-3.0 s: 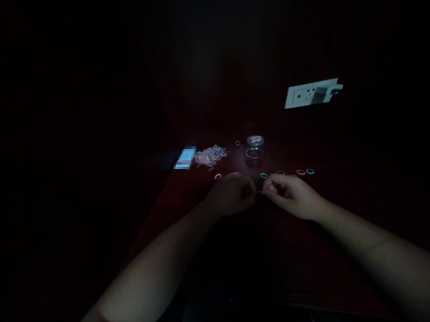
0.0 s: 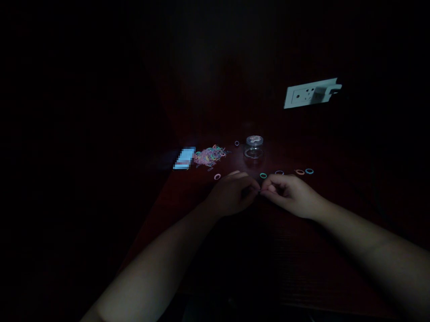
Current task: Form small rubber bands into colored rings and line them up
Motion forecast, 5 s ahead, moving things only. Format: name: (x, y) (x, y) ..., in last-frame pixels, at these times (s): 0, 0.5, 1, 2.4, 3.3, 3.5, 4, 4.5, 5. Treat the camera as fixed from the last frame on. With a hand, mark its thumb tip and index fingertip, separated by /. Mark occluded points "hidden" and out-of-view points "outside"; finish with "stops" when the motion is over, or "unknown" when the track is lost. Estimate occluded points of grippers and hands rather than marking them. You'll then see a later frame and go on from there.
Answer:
purple rubber band: (260, 191) (260, 193) (260, 193) (261, 193) (260, 193) (261, 192) (260, 190) (260, 190) (282, 182)
right hand: (262, 193)/(266, 196) (262, 194)/(265, 196) (263, 194)/(263, 195) (263, 195)/(268, 197) (263, 194)/(266, 196) (263, 195)/(266, 197) (263, 193)/(267, 195) (263, 193)/(266, 196) (286, 182)/(289, 183)

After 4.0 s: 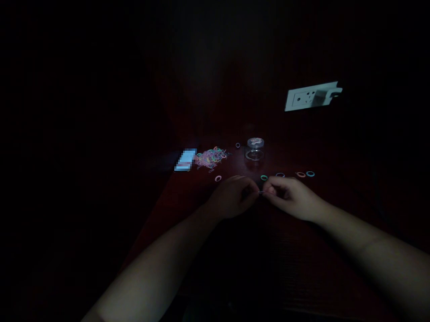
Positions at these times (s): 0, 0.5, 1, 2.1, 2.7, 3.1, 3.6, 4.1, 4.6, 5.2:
purple rubber band: (261, 192) (261, 192) (284, 185) (293, 198) (290, 197) stops
left hand: (257, 194)/(257, 194) (257, 193)/(257, 194) (252, 191)/(252, 192) (247, 188)/(251, 191) (199, 173)/(202, 167) (202, 174)/(206, 170) (203, 173)/(208, 171) (205, 174)/(211, 168) (204, 173)/(208, 163) (210, 169)/(214, 166)
right hand: (264, 196)/(267, 198) (264, 195)/(267, 198) (287, 185)/(290, 185) (291, 195)/(297, 195) (368, 157)/(369, 170) (308, 168)/(321, 180) (276, 187)/(291, 194) (304, 161)/(313, 172) (319, 158)/(323, 167) (312, 158)/(318, 168)

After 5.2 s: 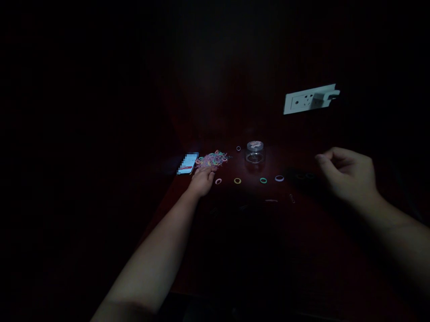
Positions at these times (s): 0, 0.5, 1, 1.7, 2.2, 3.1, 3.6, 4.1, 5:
left hand: (213, 172)/(217, 169) (214, 172)/(214, 169) (212, 172)/(214, 166) (210, 175)/(213, 168) (199, 169)/(203, 163) (206, 173)/(206, 171) (202, 173)/(201, 167) (201, 171)/(200, 167) (207, 176)/(206, 168)
right hand: (316, 158)/(323, 168) (314, 159)/(320, 168) (312, 161)/(318, 170) (288, 189)/(299, 195) (288, 193)/(300, 199) stops

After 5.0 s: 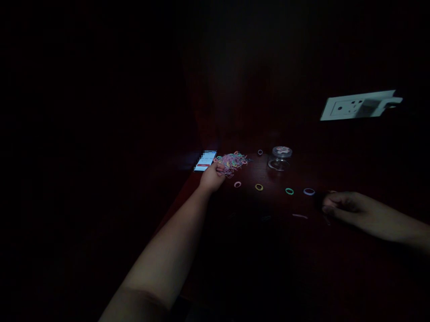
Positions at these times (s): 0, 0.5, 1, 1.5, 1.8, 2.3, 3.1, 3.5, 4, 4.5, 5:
left hand: (224, 177)/(224, 169) (225, 176)/(227, 170) (231, 176)/(229, 178) (228, 175)/(228, 175) (225, 170)/(228, 162) (226, 170)/(227, 164) (226, 168)/(227, 164) (226, 167)/(230, 164) (227, 168)/(231, 165) (229, 163)/(228, 162) (228, 160)/(227, 158)

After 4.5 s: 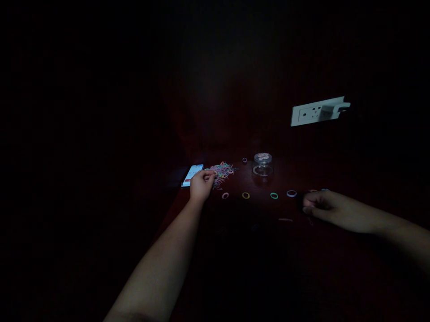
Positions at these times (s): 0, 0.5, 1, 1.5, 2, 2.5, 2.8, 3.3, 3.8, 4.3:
yellow rubber band: hidden hidden (207, 171) (266, 195) (267, 210) (271, 208) stops
left hand: (214, 175)/(214, 174) (213, 172)/(212, 170) (207, 171)/(203, 172) (271, 199)/(264, 197) (272, 210)/(262, 208) (273, 214)/(267, 211) (272, 212)/(267, 211) (273, 209)/(265, 209) (270, 209)/(265, 208) (271, 215)/(271, 205)
right hand: (301, 213)/(316, 216) (301, 212)/(315, 216) (301, 211)/(315, 215) (269, 206)/(263, 199) (272, 212)/(271, 212) (276, 209)/(276, 212) (276, 209)/(275, 210) (275, 212)/(270, 205) (277, 213)/(273, 212) (275, 210)/(272, 210)

